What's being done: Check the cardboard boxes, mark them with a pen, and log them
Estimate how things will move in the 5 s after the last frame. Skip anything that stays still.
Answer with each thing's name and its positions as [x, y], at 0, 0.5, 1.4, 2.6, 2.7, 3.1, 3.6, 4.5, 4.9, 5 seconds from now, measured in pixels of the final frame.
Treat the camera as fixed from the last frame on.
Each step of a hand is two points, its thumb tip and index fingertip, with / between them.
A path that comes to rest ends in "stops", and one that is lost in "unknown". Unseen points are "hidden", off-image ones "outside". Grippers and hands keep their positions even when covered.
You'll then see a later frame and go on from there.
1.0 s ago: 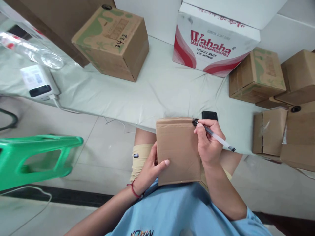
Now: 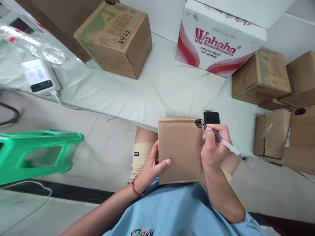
plain brown cardboard box: [180, 150] [180, 150] [180, 150] [185, 146] [186, 146] [187, 145] [182, 147] [168, 137] [170, 134] [172, 133]
pen with black grip: [225, 142] [218, 139] [233, 146] [252, 132] stops
black smartphone: [212, 119] [212, 119] [212, 119] [211, 123] [212, 124] [228, 133] [216, 136] [208, 127] [216, 133] [216, 133]
left hand: [171, 158]/[166, 137] [171, 158]/[167, 137] [171, 157]/[168, 139] [180, 150]/[174, 135] [179, 150]/[174, 136] [180, 149]/[174, 135] [182, 150]/[176, 137] [158, 145]/[162, 140] [164, 147]/[160, 132] [168, 149]/[160, 132]
right hand: [209, 129]/[206, 129] [202, 125]/[200, 124] [214, 130]/[210, 130] [203, 130]/[216, 126] [203, 132]/[217, 127] [213, 137]/[232, 131] [198, 143]/[223, 132] [201, 132]/[214, 127] [203, 166]/[200, 133] [202, 158]/[199, 133]

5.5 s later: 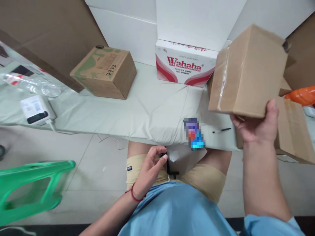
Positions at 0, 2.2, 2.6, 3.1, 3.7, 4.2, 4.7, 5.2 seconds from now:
plain brown cardboard box: [248, 73] [241, 68] stops
black smartphone: [194, 134] [192, 130] [201, 128] [209, 122] [211, 124] stops
green-printed cardboard box marked 2422: [105, 72] [105, 72] [105, 72] [115, 79] [127, 86] [139, 98] [173, 128] [160, 124]
left hand: [167, 154]/[167, 151] [110, 79]/[73, 62] [121, 84]/[83, 59] unknown
right hand: [265, 102]/[251, 95] [186, 135]/[199, 131] [194, 131]/[207, 128] [201, 129]/[204, 124] [185, 117]/[182, 117] [172, 104]/[165, 105] [205, 149]/[191, 144] [184, 169]/[184, 146]

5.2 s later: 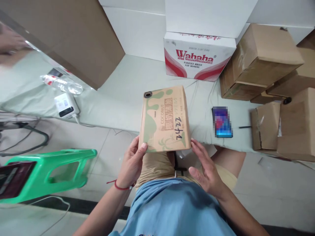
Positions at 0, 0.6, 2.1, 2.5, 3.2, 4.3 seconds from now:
green-printed cardboard box marked 2422: [165, 120] [182, 129] [158, 113] [186, 91] [171, 101] [152, 127]
left hand: [147, 143]/[149, 135] [159, 152]/[161, 142] unknown
right hand: [190, 167]/[191, 144] [207, 150]/[203, 138] [183, 163]/[178, 143] [222, 128]/[223, 120] [197, 130]/[195, 121] [190, 170]/[185, 155]

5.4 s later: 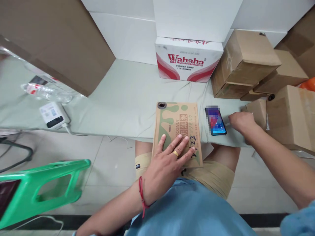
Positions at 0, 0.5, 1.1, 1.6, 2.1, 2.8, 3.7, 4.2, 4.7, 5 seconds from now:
pen with black grip: hidden [212, 93] [173, 98] [171, 99] [176, 95] [172, 97] [177, 97] [172, 99] [218, 98] [207, 131]
left hand: [184, 164]/[195, 149] [190, 169]/[196, 146] [190, 174]/[188, 134] [191, 173]/[188, 134] [191, 173]/[188, 134] [191, 172]/[188, 134] [191, 173]/[188, 134] [191, 172]/[188, 134] [189, 173]/[189, 135] [184, 169]/[188, 138]
right hand: [225, 122]/[228, 117] [201, 93]/[202, 93] [165, 103]/[167, 104] [164, 104]/[166, 104] [171, 99]/[172, 102] [166, 100]/[168, 101] [173, 101]/[176, 103] [165, 104]/[167, 105] [214, 99]/[215, 95] [207, 133]/[201, 127]

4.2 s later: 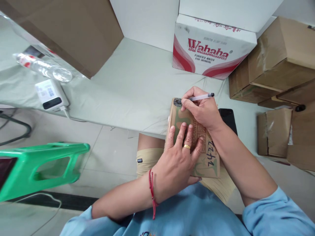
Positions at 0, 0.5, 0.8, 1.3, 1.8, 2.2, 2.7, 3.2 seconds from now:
pen with black grip: [198, 98] [251, 104] [219, 135] hidden hidden hidden hidden hidden
black smartphone: [229, 121] [229, 121] [229, 121] [229, 124] [229, 125] [243, 123] [203, 121] [265, 119]
green-printed cardboard box marked 2422: [193, 138] [194, 138] [193, 136] [193, 135] [196, 135] [197, 136] [198, 141] [199, 138]
left hand: [200, 180]/[202, 138] [197, 180]/[202, 139] [192, 175]/[202, 142] [188, 169]/[195, 147] [190, 169]/[198, 145] [193, 170]/[195, 142] [163, 154]/[159, 140] [175, 155]/[172, 136]
right hand: [183, 101]/[185, 103] [241, 102]/[240, 98] [218, 137]/[212, 129] [219, 131]/[236, 129] [220, 131]/[233, 126] [216, 133]/[237, 113] [179, 133]/[209, 112] [222, 129]/[255, 116]

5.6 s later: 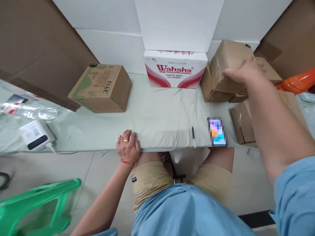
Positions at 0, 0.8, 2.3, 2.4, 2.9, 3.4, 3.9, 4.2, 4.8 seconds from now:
plain brown cardboard box: hidden [161, 129] [175, 144] [177, 145] [187, 143] [184, 129] [152, 128] [147, 136] [171, 164]
left hand: [139, 139]/[138, 133] [150, 147]/[152, 138] [147, 151]/[164, 150] [148, 150]/[165, 150] [154, 168]/[160, 146] [165, 158]/[161, 139] [107, 152]/[134, 145] [104, 143]/[126, 139] [157, 188]/[152, 184]

